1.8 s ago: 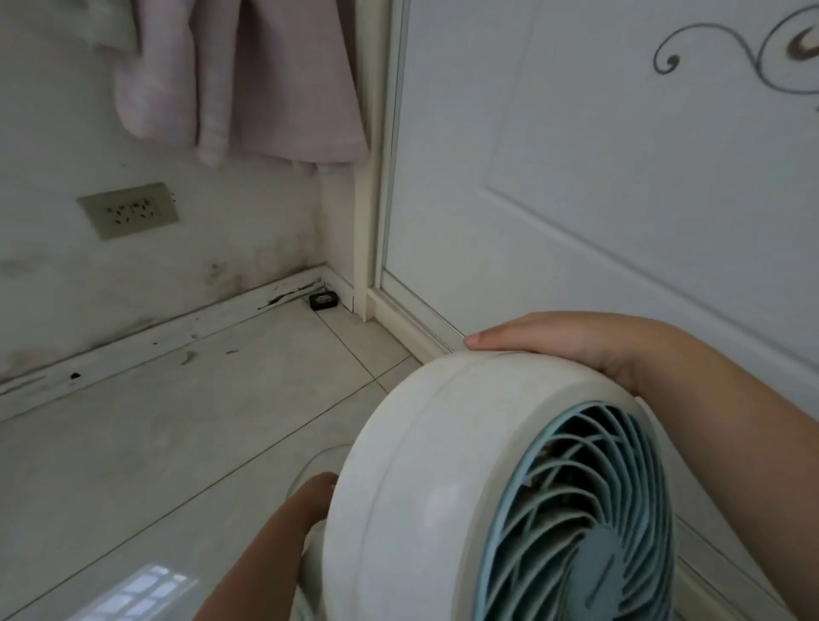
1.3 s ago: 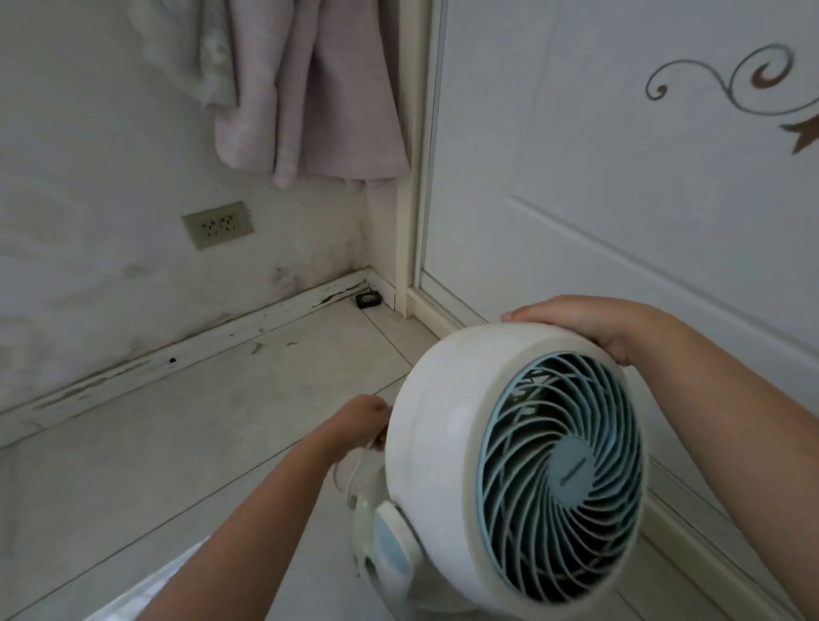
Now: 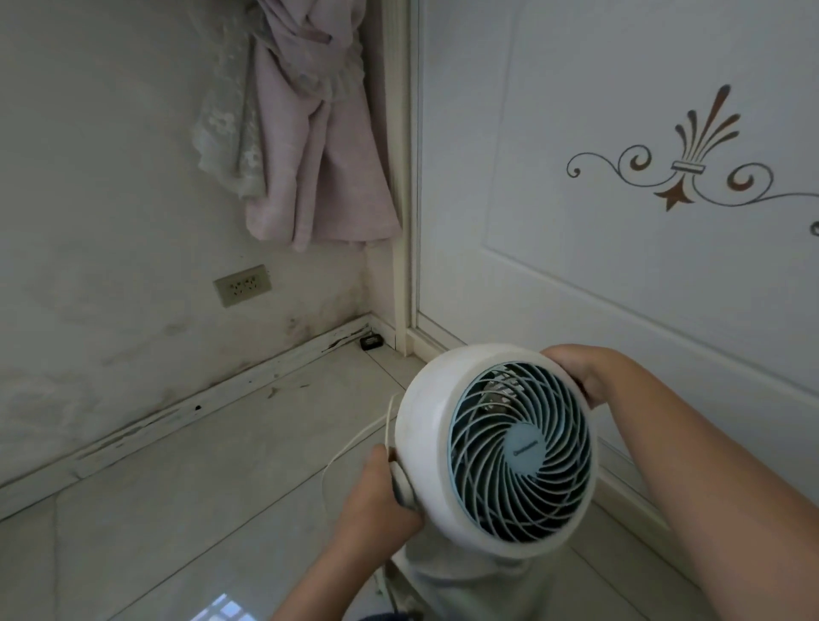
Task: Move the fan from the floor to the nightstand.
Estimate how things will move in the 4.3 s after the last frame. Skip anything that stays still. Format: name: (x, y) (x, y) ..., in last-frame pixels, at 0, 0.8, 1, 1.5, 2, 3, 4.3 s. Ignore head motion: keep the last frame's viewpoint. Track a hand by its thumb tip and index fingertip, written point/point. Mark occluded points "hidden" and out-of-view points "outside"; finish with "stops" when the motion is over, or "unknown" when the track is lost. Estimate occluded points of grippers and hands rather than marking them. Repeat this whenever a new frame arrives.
white and blue fan: (494, 451) (481, 423) (483, 312) outside hidden hidden hidden
white power cord with plug: (352, 444) (370, 361) (319, 390) outside hidden hidden hidden
left hand: (418, 507)/(406, 464) (393, 454)/(380, 417) (382, 343)/(376, 296) outside unknown
right hand: (530, 382)/(529, 401) (540, 373)/(536, 381) (565, 263)/(563, 264) outside unknown

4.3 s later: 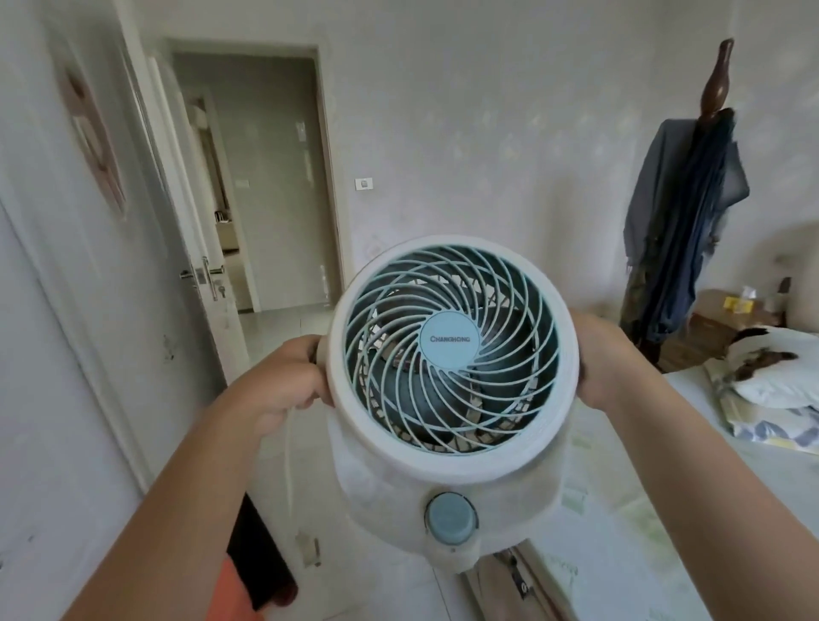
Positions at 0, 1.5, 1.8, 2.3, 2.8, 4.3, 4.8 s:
white and blue fan: (450, 374) (434, 219) (466, 214) (519, 203) (575, 201) (708, 252) (704, 268)
white power cord with plug: (297, 493) (392, 233) (436, 229) (493, 215) (550, 214) (714, 248) (710, 261)
left hand: (324, 400)/(356, 359) (402, 220)/(411, 213) (444, 218)/(452, 213) (503, 207)/(512, 204) (561, 209)/(568, 203) (702, 255)/(709, 254) (695, 271)/(701, 267)
right hand: (541, 327)/(536, 331) (460, 213)/(456, 213) (496, 211)/(490, 211) (549, 207)/(544, 206) (602, 203)/(597, 203) (734, 262)/(729, 258) (727, 276)/(723, 273)

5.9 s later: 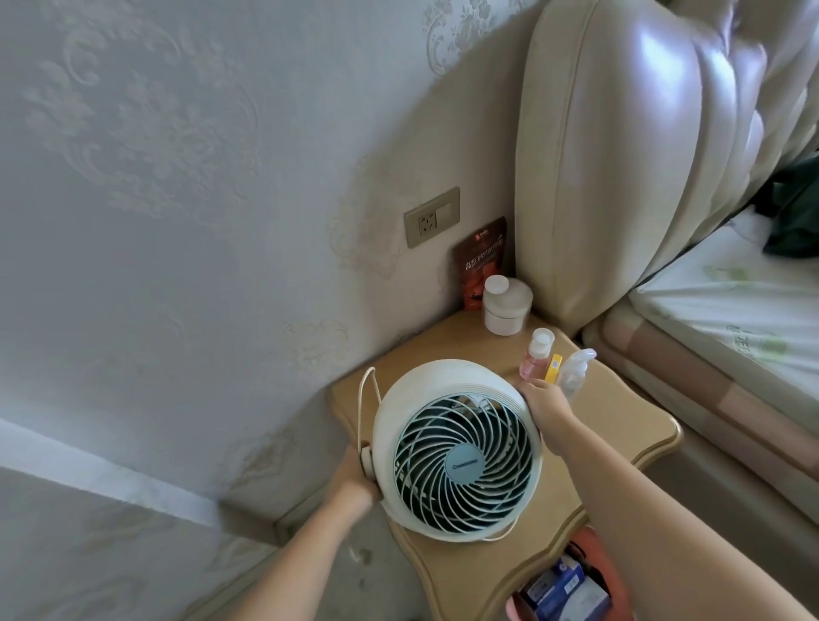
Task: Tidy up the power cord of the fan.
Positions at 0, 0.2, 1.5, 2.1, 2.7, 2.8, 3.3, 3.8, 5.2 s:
white and blue fan: (456, 451) (456, 451) (440, 435) (459, 449) (457, 450) (456, 448) (439, 425) (447, 441) (455, 458)
white power cord with plug: (361, 403) (367, 404) hidden (376, 391) (352, 411) (346, 410) (337, 395) (334, 414) (351, 428)
left hand: (387, 474)/(383, 452) (373, 478)/(375, 447) (405, 314)/(391, 325) (380, 421)/(377, 441) (371, 439)/(384, 469) (372, 447)/(383, 466) (356, 433)/(364, 439) (354, 451)/(367, 464) (369, 467)/(388, 499)
right hand: (518, 391)/(510, 400) (515, 379)/(496, 376) (395, 331)/(399, 322) (483, 359)/(491, 375) (507, 375)/(511, 392) (507, 374)/(508, 392) (496, 361)/(489, 380) (503, 370)/(495, 395) (502, 377)/(498, 396)

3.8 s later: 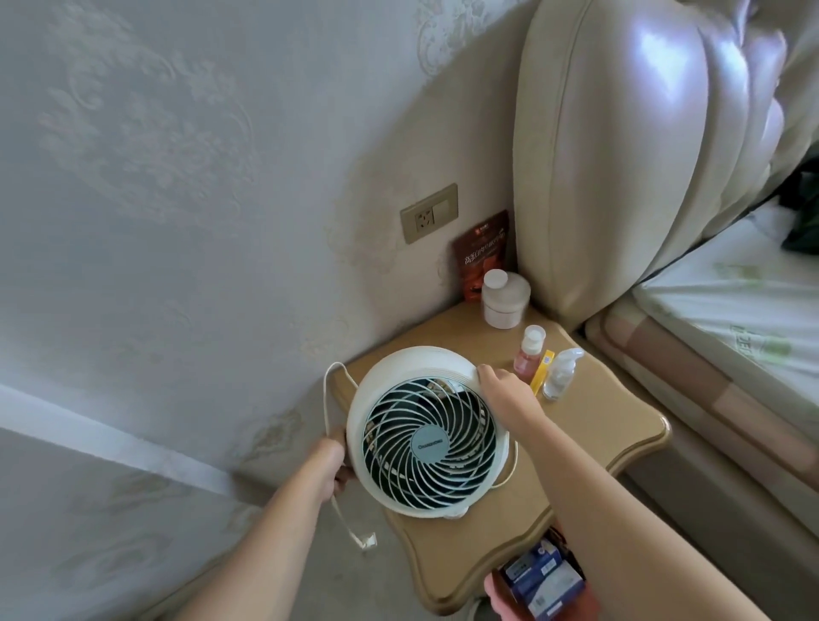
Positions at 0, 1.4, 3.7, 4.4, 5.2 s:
white and blue fan: (427, 433) (434, 446) hidden hidden (431, 402)
white power cord with plug: (325, 403) (340, 415) hidden hidden hidden
left hand: (342, 437)/(352, 450) (357, 452)/(371, 482) unknown

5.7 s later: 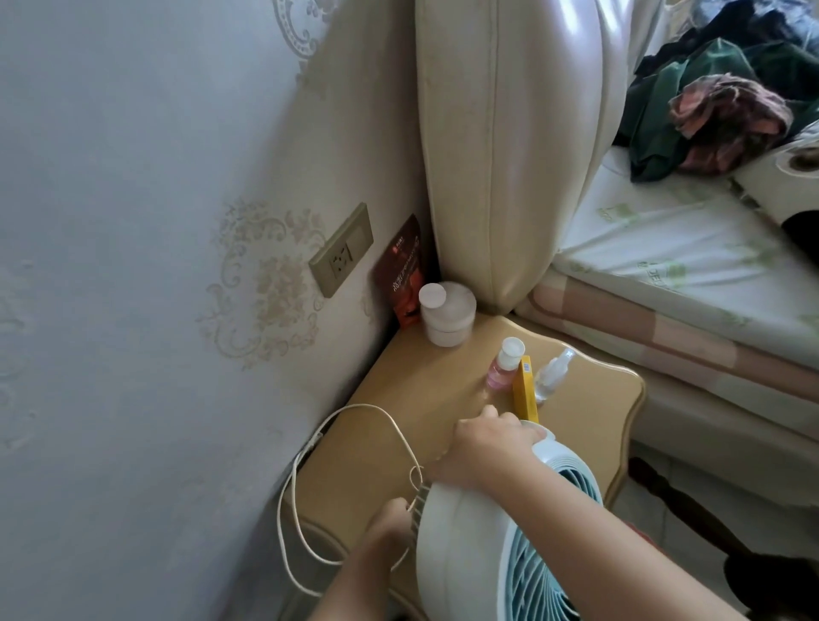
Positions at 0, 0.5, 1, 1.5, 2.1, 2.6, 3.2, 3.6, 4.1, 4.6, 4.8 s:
white and blue fan: (502, 538) (542, 575) (551, 588) outside (577, 604) (488, 567) stops
white power cord with plug: (330, 417) (351, 412) (356, 406) (371, 437) (371, 437) (323, 570) (225, 541) (216, 552) (216, 562) (202, 576) (188, 571)
left hand: (423, 514)/(427, 523) (388, 514)/(385, 512) (383, 449)/(386, 466) (496, 482)/(437, 486) (515, 453)/(452, 466) (314, 392)/(333, 417) (202, 416)/(220, 431) (185, 459)/(183, 485) (137, 516)/(160, 533) (102, 527)/(101, 551) (99, 502)/(120, 532)
right hand: (428, 467)/(458, 443) (451, 487)/(478, 463) (463, 466)/(473, 442) (516, 484)/(568, 443) (514, 451)/(611, 440) (368, 447)/(371, 382) (253, 401)/(278, 377) (244, 418)/(251, 417) (211, 466)/(225, 451) (187, 470)/(185, 464) (185, 459)/(185, 453)

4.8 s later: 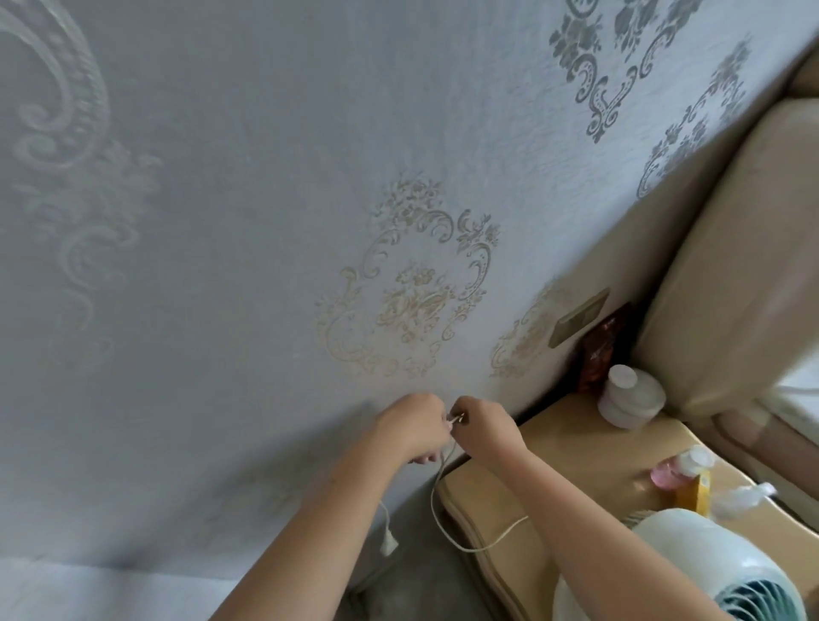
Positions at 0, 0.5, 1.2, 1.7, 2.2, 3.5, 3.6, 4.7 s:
white power cord with plug: (435, 489) (452, 437) (615, 351) (592, 379) (637, 336) (676, 385) (676, 394) (586, 435)
left hand: (439, 423)/(439, 445) (517, 343)/(507, 372) (708, 243)/(680, 265) (658, 274)/(677, 293) (599, 282)/(611, 292) (660, 336)/(663, 333) (665, 352)/(668, 347) (564, 480)/(570, 477)
right hand: (457, 419)/(449, 415) (524, 352)/(529, 372) (715, 253)/(701, 253) (620, 337)/(632, 291) (685, 357)/(677, 372) (686, 434)/(682, 427) (694, 452)/(679, 446) (671, 434)/(655, 421)

